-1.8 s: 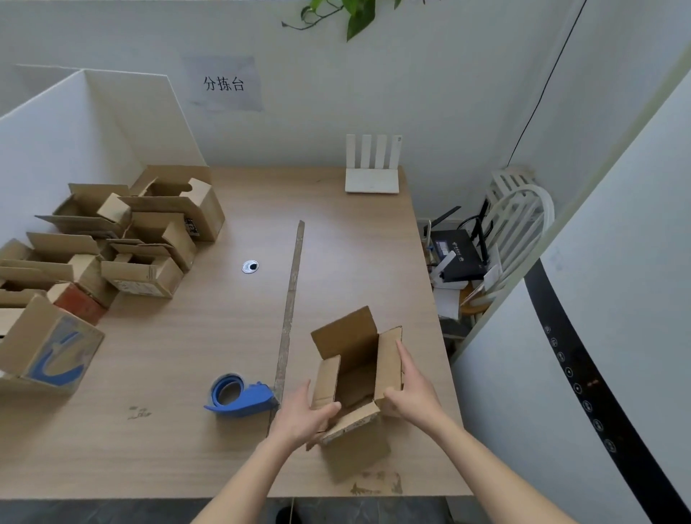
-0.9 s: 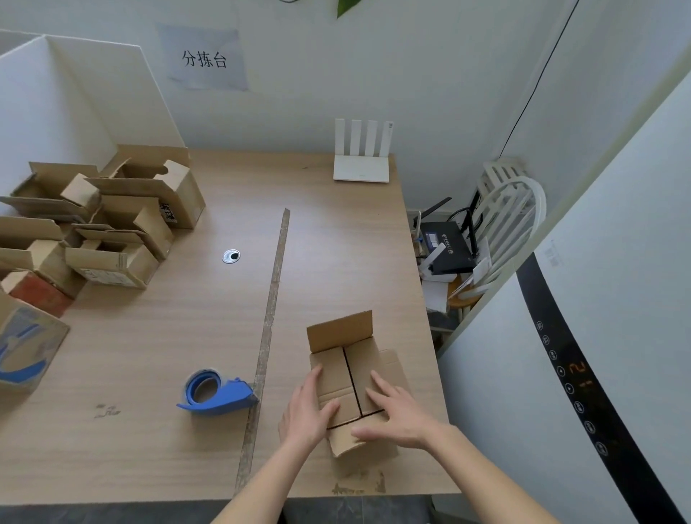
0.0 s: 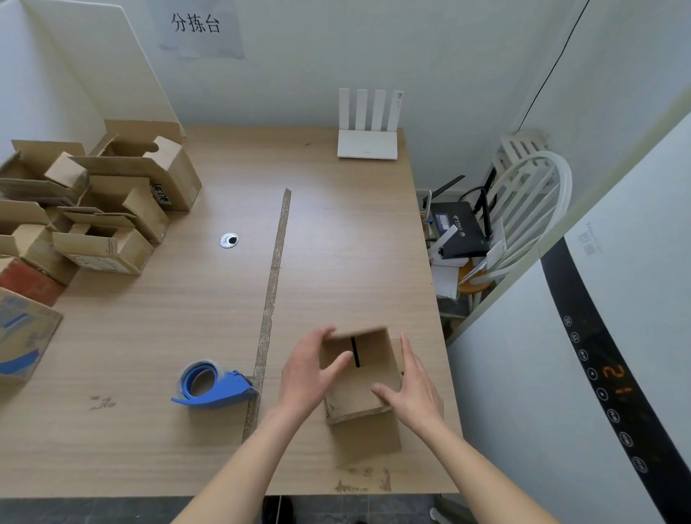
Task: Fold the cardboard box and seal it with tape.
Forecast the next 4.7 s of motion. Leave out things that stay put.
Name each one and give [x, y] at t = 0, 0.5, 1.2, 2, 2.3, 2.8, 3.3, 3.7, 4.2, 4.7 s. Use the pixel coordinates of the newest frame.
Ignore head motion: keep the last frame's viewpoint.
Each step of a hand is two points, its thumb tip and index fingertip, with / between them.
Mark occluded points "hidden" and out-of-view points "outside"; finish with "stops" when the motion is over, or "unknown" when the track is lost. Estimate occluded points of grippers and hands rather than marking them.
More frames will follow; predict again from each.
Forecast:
small brown cardboard box: [360, 375] [352, 372] [342, 375] [346, 391] [359, 393] stops
blue tape dispenser: [213, 386] [213, 386] [213, 386] [345, 370] [347, 370] [347, 372] [347, 376] [321, 378] [325, 374] [328, 375]
left hand: [352, 355]/[335, 329] [347, 389]/[336, 355] [257, 403]/[228, 370] [361, 378]/[352, 345] [364, 374]/[352, 354] [362, 374]/[352, 354] [364, 377]/[351, 359] [340, 373]/[327, 366] [338, 369]/[331, 357] [337, 372]/[332, 354]
right hand: [368, 382]/[405, 329] [367, 380]/[377, 342] [359, 377]/[376, 340] [365, 382]/[374, 344] [388, 372]/[383, 350] [379, 346]/[366, 353] [381, 359]/[375, 358] [384, 374]/[380, 374] [389, 356]/[384, 359] [380, 353]/[379, 357]

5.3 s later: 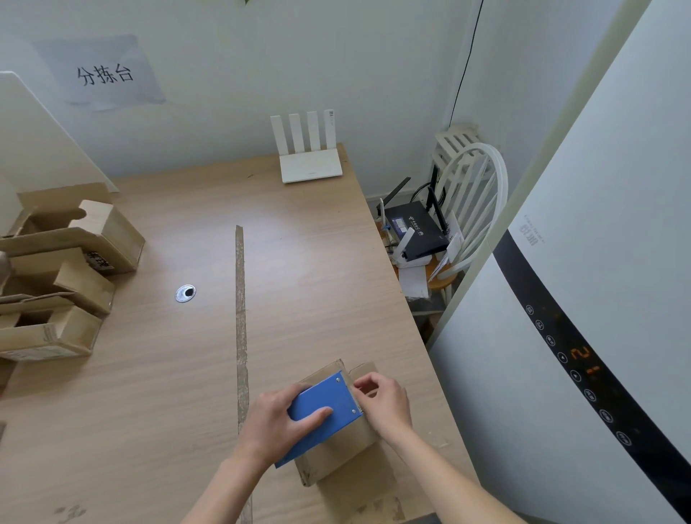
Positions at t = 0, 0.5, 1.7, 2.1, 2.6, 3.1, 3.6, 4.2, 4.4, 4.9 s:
small brown cardboard box: [337, 434] [330, 420] [322, 429] [330, 424] [321, 428] [323, 422] [316, 412] [314, 387] stops
blue tape dispenser: [317, 417] [233, 460] [235, 483] [206, 461] [210, 463] [210, 463] [207, 451] [173, 417] [151, 418] [123, 396]
left hand: [327, 409]/[319, 389] [252, 445]/[239, 445] [255, 460]/[234, 471] [217, 455]/[204, 436] [287, 426]/[255, 408] [304, 412]/[278, 380] [236, 467]/[217, 431] [193, 418]/[177, 392] [183, 400]/[179, 379] [177, 381]/[186, 343]
right hand: [349, 387]/[355, 389] [353, 388]/[362, 391] [341, 392]/[349, 397] [352, 387]/[358, 392] [342, 397]/[345, 379] [323, 421]/[313, 386] [302, 450]/[306, 401] [262, 404]/[279, 375] [245, 360]/[263, 360] [224, 349]/[227, 354]

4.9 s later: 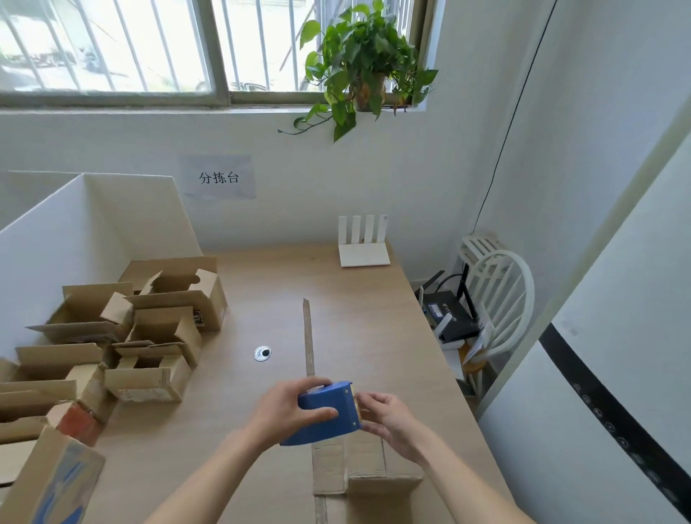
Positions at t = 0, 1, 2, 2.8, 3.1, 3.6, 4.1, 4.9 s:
small brown cardboard box: [373, 459] [373, 459] [377, 450] [374, 450] [375, 448] [376, 447] [378, 446] [414, 460]
blue tape dispenser: [322, 413] [308, 458] [321, 466] [300, 470] [324, 473] [281, 457] [278, 463] [278, 463]
left hand: [339, 411]/[333, 385] [327, 451]/[317, 446] [340, 460]/[327, 442] [318, 464]/[308, 452] [332, 464]/[315, 460] [271, 499]/[279, 451] [361, 451]/[345, 437] [401, 473]/[401, 430]
right hand: [357, 393]/[349, 400] [435, 465]/[435, 471] [385, 441]/[421, 423] [362, 458]/[410, 422] [362, 457]/[408, 421] [361, 455]/[409, 421] [389, 457]/[408, 421] [428, 425]/[428, 398]

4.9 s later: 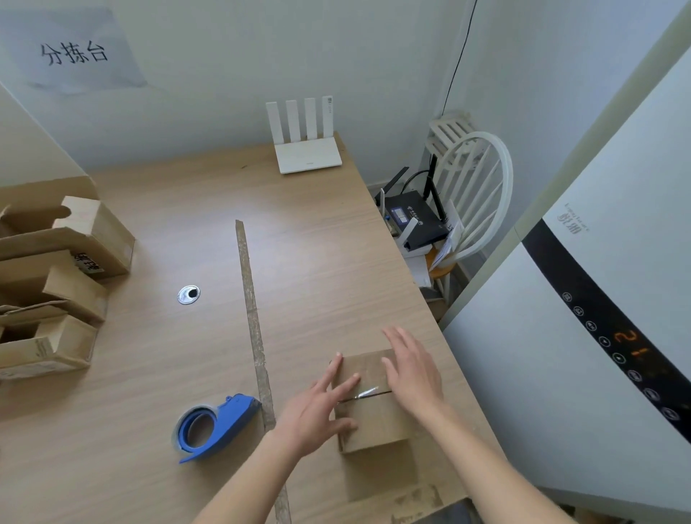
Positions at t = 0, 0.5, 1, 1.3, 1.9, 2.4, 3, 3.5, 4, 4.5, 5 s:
small brown cardboard box: [373, 401] [351, 365] [330, 356] [324, 355] [330, 361] [320, 358] [328, 363] stops
blue tape dispenser: [215, 427] [215, 427] [215, 427] [215, 427] [215, 427] [212, 420] [230, 379] [236, 369] [239, 408] [259, 413] [268, 413]
left hand: [358, 419]/[356, 370] [342, 415]/[331, 399] [319, 393]/[314, 363] [303, 347]/[294, 321] [318, 344]/[304, 333] [258, 407]/[232, 388] [233, 391]/[234, 348] [249, 364]/[250, 326] [263, 395]/[254, 378] [280, 400]/[268, 379] [283, 397]/[274, 380]
right hand: [387, 360]/[388, 329] [371, 395]/[373, 356] [347, 380]/[348, 345] [346, 339]/[346, 312] [329, 340]/[338, 322] [327, 355]/[337, 317] [269, 356]/[267, 324] [272, 346]/[271, 354] [374, 382]/[374, 385] [376, 377]/[373, 380] [311, 377]/[343, 334]

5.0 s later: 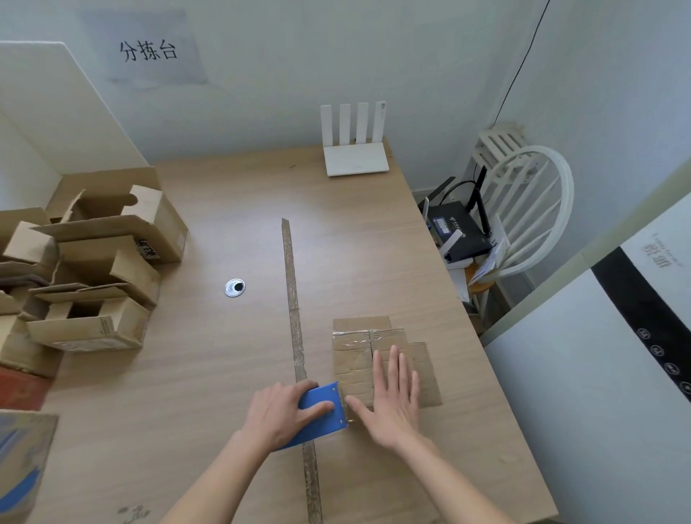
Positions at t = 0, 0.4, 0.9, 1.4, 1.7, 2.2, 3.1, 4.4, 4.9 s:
small brown cardboard box: [373, 367] [368, 368] [369, 370] [368, 370] [370, 368] [371, 366] [370, 362] [318, 198] outside
blue tape dispenser: [310, 415] [296, 416] [266, 399] [265, 408] stops
left hand: [328, 402]/[316, 382] [322, 409]/[300, 393] [284, 415]/[275, 384] [309, 397]/[292, 370] [365, 399]/[362, 361] [366, 411]/[363, 365] [361, 378]/[350, 341] [302, 281]/[202, 202] outside
right hand: [355, 385]/[390, 345] [347, 391]/[380, 347] [340, 397]/[384, 350] [338, 378]/[380, 344] [386, 400]/[378, 360] [386, 398]/[384, 363] [395, 374]/[399, 334] [392, 250]/[438, 83] outside/[34, 317]

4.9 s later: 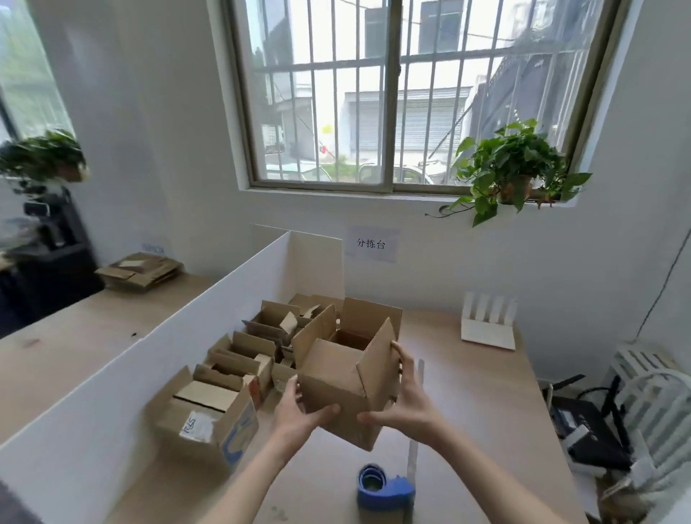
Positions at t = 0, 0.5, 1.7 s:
small brown cardboard box: [348, 373] [266, 396] [281, 386]
left hand: [342, 405]/[305, 373] [229, 407]/[213, 377] [259, 425]/[267, 408]
right hand: [358, 415]/[391, 343] [270, 440]/[304, 371] [283, 415]/[300, 384]

